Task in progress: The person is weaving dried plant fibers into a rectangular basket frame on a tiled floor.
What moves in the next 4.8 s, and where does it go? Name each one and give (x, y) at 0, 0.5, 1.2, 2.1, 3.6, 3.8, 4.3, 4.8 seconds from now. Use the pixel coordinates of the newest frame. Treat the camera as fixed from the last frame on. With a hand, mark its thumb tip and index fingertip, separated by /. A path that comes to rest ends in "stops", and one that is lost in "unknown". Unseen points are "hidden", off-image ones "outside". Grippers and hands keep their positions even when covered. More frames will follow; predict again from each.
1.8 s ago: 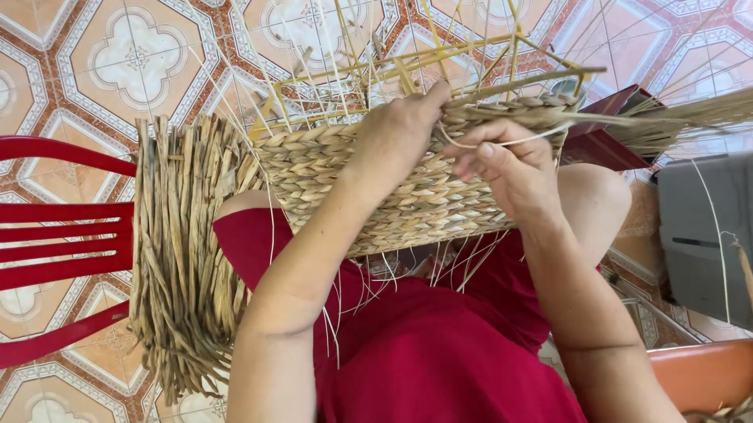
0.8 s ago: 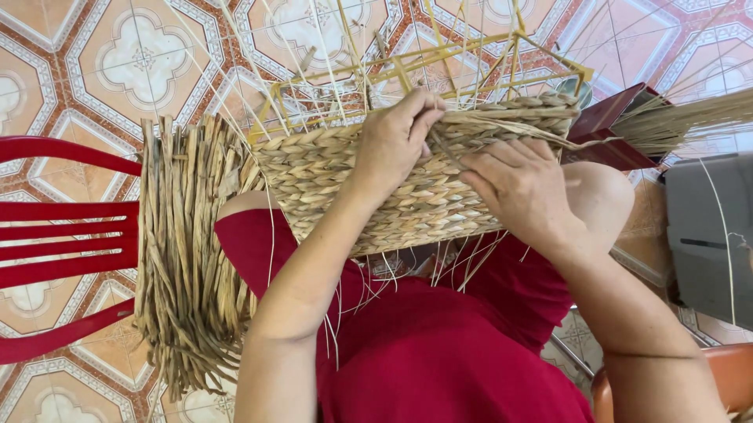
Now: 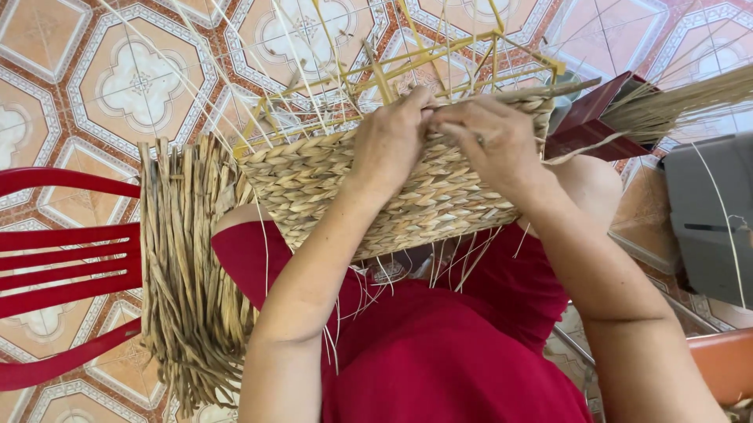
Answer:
dried plant fiber strand: (518, 96) (469, 118) (600, 106) (537, 72) (626, 186) (632, 213) (607, 214) (654, 214)
left hand: (432, 111)/(425, 109) (412, 115)/(411, 99) (441, 113)/(439, 114) (441, 113)/(438, 111) (457, 101)/(453, 93) (476, 122)/(465, 115) (455, 101)/(451, 94) (477, 108)/(487, 90)
right hand: (448, 125)/(444, 117) (490, 117)/(508, 110) (481, 107)/(493, 107) (476, 90)/(469, 82) (489, 140)/(501, 128) (492, 109)/(501, 103) (473, 103)/(474, 96) (504, 111)/(526, 91)

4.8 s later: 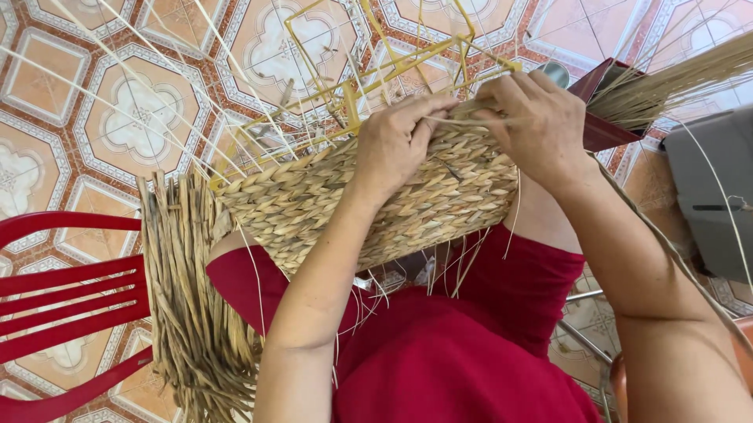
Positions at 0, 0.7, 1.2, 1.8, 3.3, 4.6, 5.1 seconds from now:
woven basket on yellow wire frame: (374, 186) (368, 186) (370, 186) (371, 186) (368, 186) (371, 196) (403, 179)
dried plant fiber strand: (629, 206) (614, 229) (620, 67) (635, 89) (467, 81) (477, 104) (515, 102)
left hand: (444, 117)/(451, 99) (431, 105)/(428, 98) (441, 110)/(434, 103) (451, 107)/(450, 101) (449, 103)/(440, 89) (148, 287)/(138, 275) (159, 270)/(157, 265)
right hand: (474, 115)/(492, 95) (478, 146)/(488, 137) (466, 109)/(465, 93) (501, 115)/(496, 92) (478, 103)/(480, 95) (528, 90)/(523, 99) (543, 109)/(539, 116)

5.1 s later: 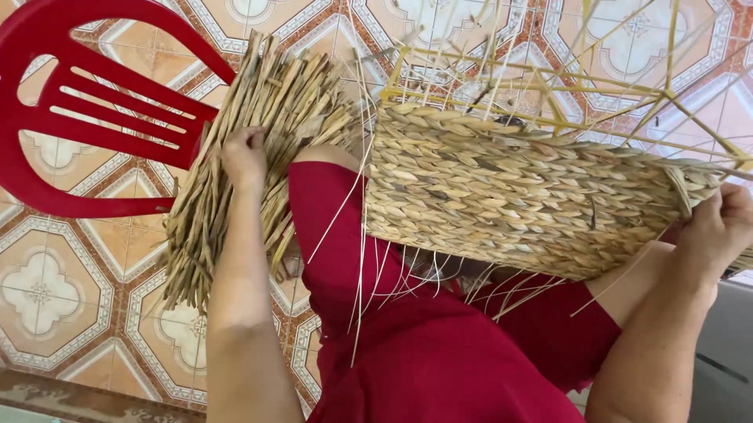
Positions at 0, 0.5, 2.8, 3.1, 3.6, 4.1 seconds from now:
woven basket on yellow wire frame: (518, 182) (526, 184) (551, 172) (546, 171) (533, 170) (526, 166)
dried plant fiber strand: (688, 174) (708, 167) (726, 145) (694, 139) (680, 138) (708, 140)
left hand: (256, 135)/(257, 129) (268, 138)/(263, 134) (677, 148)/(692, 140) (658, 155)/(666, 150) (666, 155)/(675, 149) (670, 136)/(679, 125)
right hand: (712, 195)/(705, 199) (709, 181)/(700, 185) outside (715, 162)/(731, 147) (679, 148)/(695, 143) (658, 208)/(668, 203)

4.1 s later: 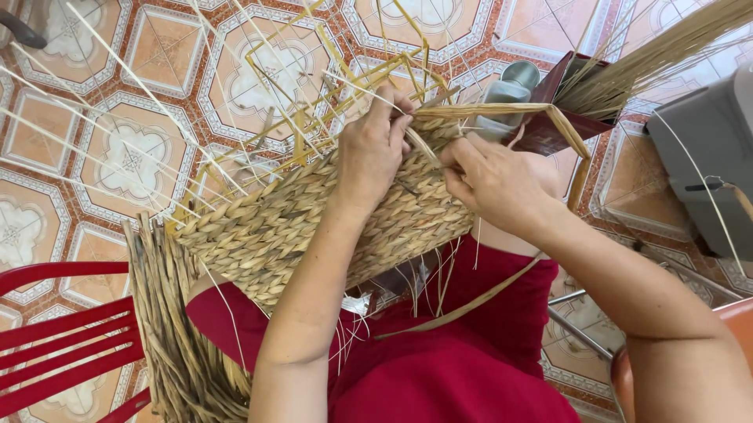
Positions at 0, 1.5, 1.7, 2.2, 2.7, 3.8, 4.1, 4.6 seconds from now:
woven basket on yellow wire frame: (327, 211) (329, 208) (329, 210) (328, 211) (327, 211) (335, 197) (330, 198) (325, 201)
dried plant fiber strand: (433, 102) (478, 89) (480, 90) (484, 95) (465, 94) hidden hidden hidden
long golden dried fiber strand: (584, 159) (586, 187) (582, 193) (582, 196) (528, 148) (586, 84) (550, 145) (549, 135)
left hand: (409, 116)/(404, 107) (433, 105)/(435, 95) (436, 100)/(428, 98) (441, 102)/(437, 100) (412, 139)/(410, 119) (452, 119)/(449, 103) (442, 127)/(443, 109) (444, 128)/(438, 114)
right hand: (451, 168)/(455, 159) (505, 87)/(495, 64) (504, 92)/(506, 44) (534, 79)/(533, 44) (502, 105)/(509, 67) unknown

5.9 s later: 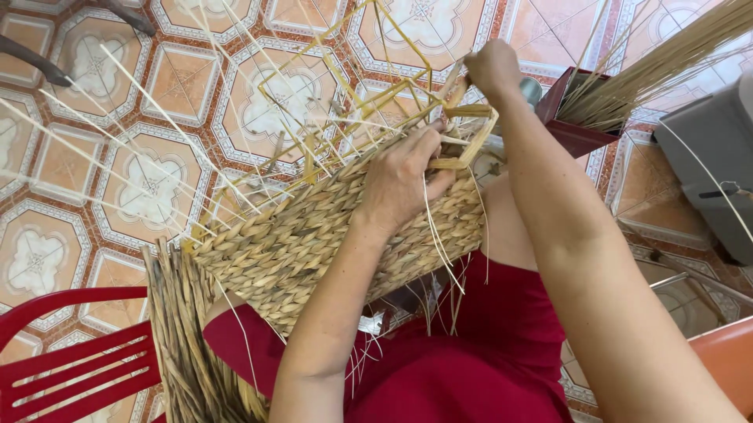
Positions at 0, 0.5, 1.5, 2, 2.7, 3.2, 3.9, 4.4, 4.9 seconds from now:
long golden dried fiber strand: (485, 120) (489, 84) (443, 137) (506, 85) (489, 67) (512, 55) (490, 34) (457, 33) (607, 78)
left hand: (449, 168)/(438, 136) (438, 162)/(440, 132) (433, 157)/(431, 138) (440, 138)/(425, 136) (434, 141)/(424, 116) (427, 141)/(425, 132) (449, 108)/(440, 102) (442, 105)/(437, 95) (435, 114)/(436, 95)
right hand: (470, 55)/(479, 64) (498, 27)/(472, 42) (469, 81)/(470, 79) (581, 26)/(571, 21) (526, 8)/(508, 30) outside (552, 18)/(525, 17) (459, 114)/(458, 106) (442, 110)/(439, 100)

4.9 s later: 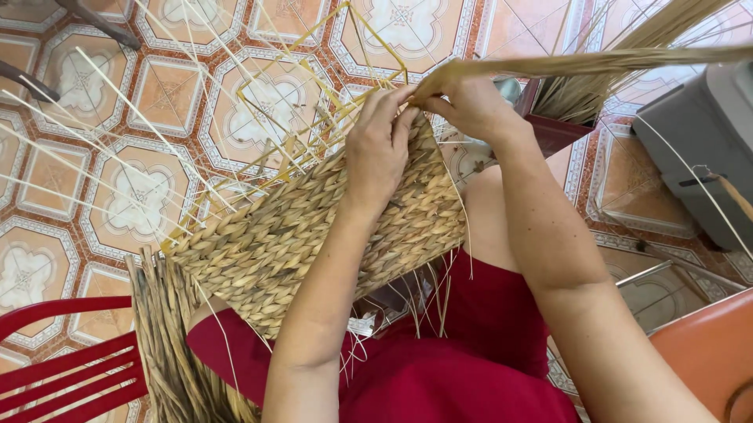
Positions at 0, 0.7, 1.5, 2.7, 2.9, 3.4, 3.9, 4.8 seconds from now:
long golden dried fiber strand: (576, 62) (522, 50) (519, 51) (515, 46) (538, 20) (546, 44) (500, 241) (490, 247)
left hand: (412, 108)/(411, 89) (405, 139)/(411, 117) (406, 121)/(407, 106) (418, 123)/(405, 122) (413, 123)/(401, 121) (404, 145)/(389, 147) (409, 211)/(398, 206) (415, 110)/(412, 115)
right hand: (422, 105)/(418, 96) (441, 119)/(433, 110) (433, 117)/(415, 108) (433, 99)/(428, 94) (431, 100)/(432, 89) (426, 112)/(419, 87) (419, 108)/(407, 98) (415, 92)/(410, 84)

